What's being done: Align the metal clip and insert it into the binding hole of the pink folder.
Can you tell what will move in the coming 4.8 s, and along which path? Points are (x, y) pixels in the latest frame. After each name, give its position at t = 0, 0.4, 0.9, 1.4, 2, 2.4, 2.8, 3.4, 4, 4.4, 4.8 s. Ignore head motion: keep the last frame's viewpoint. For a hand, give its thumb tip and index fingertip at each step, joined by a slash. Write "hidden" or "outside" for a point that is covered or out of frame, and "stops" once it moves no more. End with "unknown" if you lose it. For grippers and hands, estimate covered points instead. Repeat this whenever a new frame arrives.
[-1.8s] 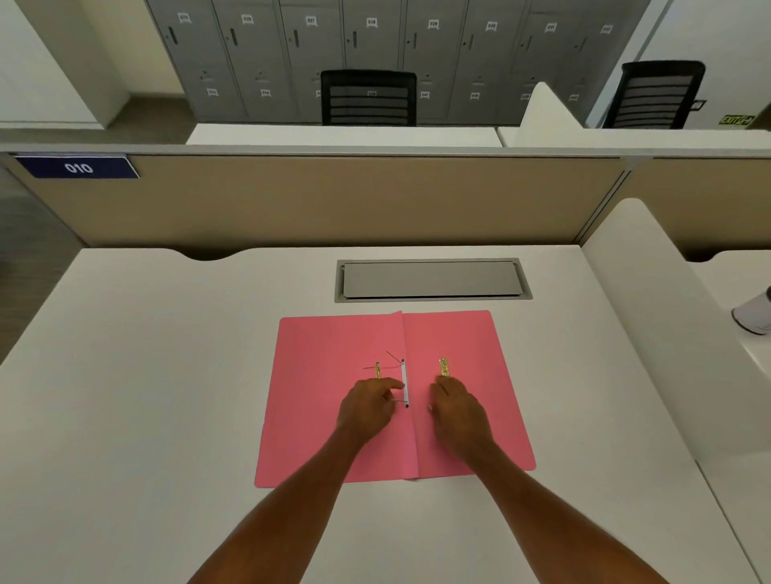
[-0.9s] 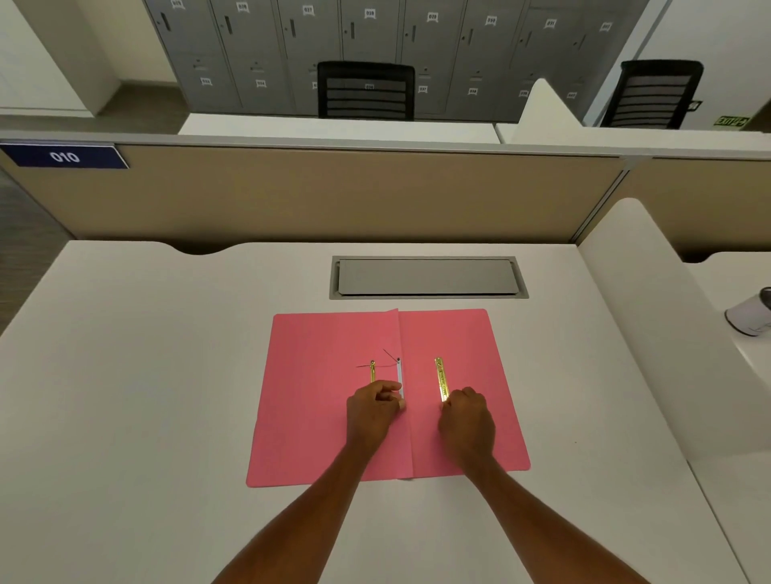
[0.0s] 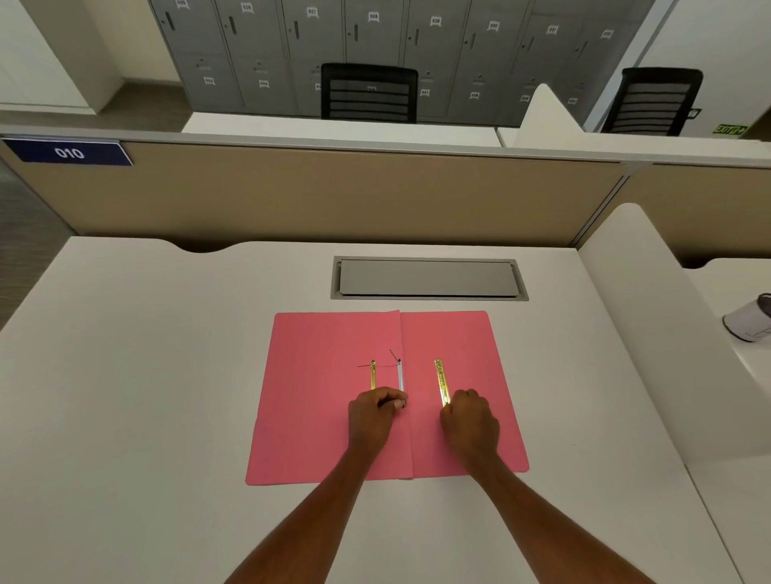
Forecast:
gold metal clip bar: (442, 383) (441, 384) (435, 382) (407, 371) (404, 376) (406, 376) (403, 378) stops
left hand: (393, 405)/(403, 398) (395, 401)/(404, 395) (399, 402)/(407, 396) (396, 401)/(405, 394) (394, 400)/(404, 393) (395, 402)/(404, 395) (394, 402)/(402, 395) (380, 373)/(387, 349) (392, 381)/(407, 362) (394, 383)/(407, 361) (391, 374)/(396, 358)
right hand: (452, 404)/(456, 405) (450, 403)/(456, 402) (442, 406)/(446, 402) (414, 398)/(414, 391) (411, 405)/(411, 397) (412, 405)/(411, 395) (406, 406)/(408, 400) (405, 410)/(403, 401) (404, 408)/(401, 400) (402, 410)/(404, 403) (408, 413)/(405, 403)

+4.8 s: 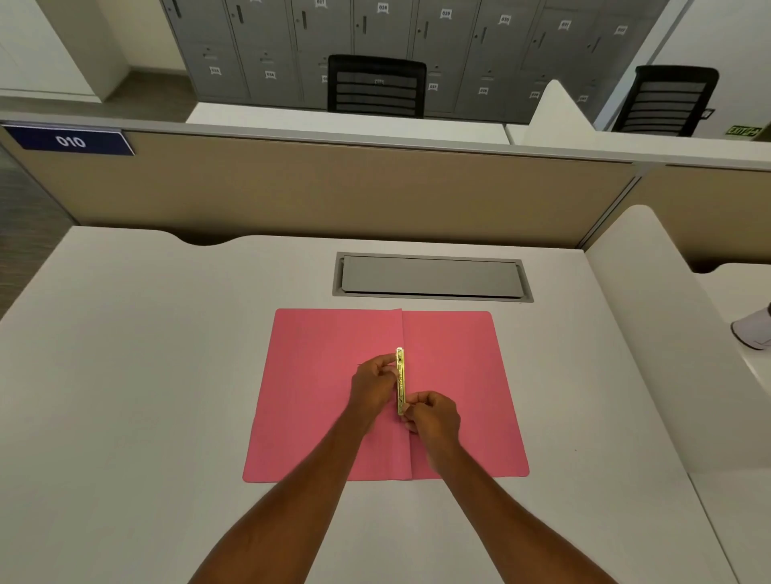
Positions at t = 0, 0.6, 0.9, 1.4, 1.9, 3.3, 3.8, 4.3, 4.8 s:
left hand: (391, 373)/(397, 358) (400, 378)/(356, 340) (403, 379)/(360, 340) (402, 379)/(360, 342) (404, 380)/(361, 342) (403, 380)/(361, 341) (402, 380)/(366, 344) (403, 389)/(396, 353) (401, 385)/(394, 353)
right hand: (408, 413)/(405, 404) (408, 412)/(406, 405) (413, 410)/(406, 405) (401, 391)/(405, 400) (401, 415)/(401, 411) (397, 425)/(405, 432) (408, 364)/(401, 353) (408, 344)/(403, 347) (408, 346)/(408, 343)

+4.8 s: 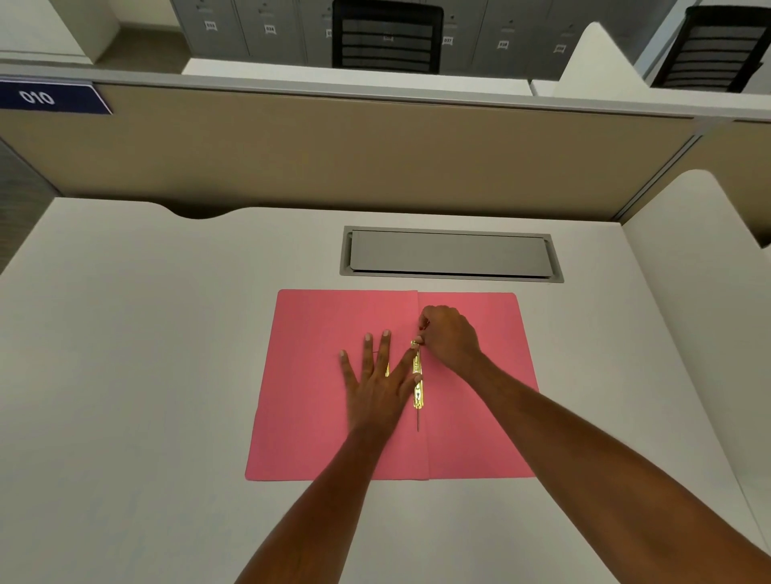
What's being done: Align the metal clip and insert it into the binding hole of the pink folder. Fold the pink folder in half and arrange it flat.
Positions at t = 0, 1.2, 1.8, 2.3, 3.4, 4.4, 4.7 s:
pink folder: (401, 383) (401, 383) (401, 383) (401, 383) (412, 383) (407, 384) (425, 378)
left hand: (417, 376)/(409, 340) (375, 411)/(356, 375) (331, 445)/(270, 435) (296, 433)/(258, 433) (312, 430)/(284, 420) (316, 476)/(275, 441) (362, 480)/(369, 444)
right hand: (424, 332)/(424, 329) (409, 446)/(434, 398) (403, 475)/(433, 421) (407, 492)/(432, 433) stops

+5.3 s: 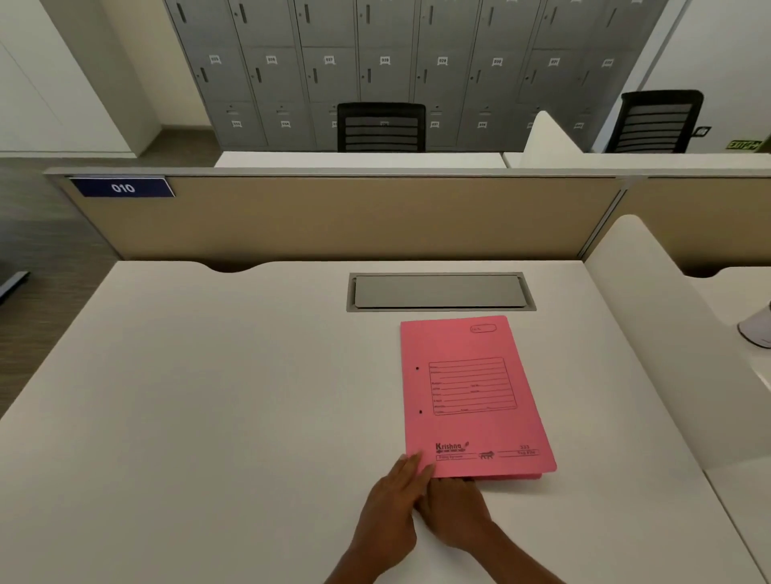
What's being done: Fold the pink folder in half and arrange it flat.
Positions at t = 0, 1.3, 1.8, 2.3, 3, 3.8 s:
pink folder: (472, 395) (471, 403) (471, 401) (392, 356) (327, 340) (320, 318)
left hand: (406, 500)/(428, 457) (413, 452)/(402, 431) (425, 463)/(421, 440) (344, 426)/(336, 400) (275, 395)/(271, 372) (309, 380)/(302, 370)
right hand: (411, 489)/(419, 464) (471, 477)/(493, 460) (467, 480)/(495, 440) (446, 422)/(462, 410) (378, 388)/(376, 388) (329, 403)/(347, 366)

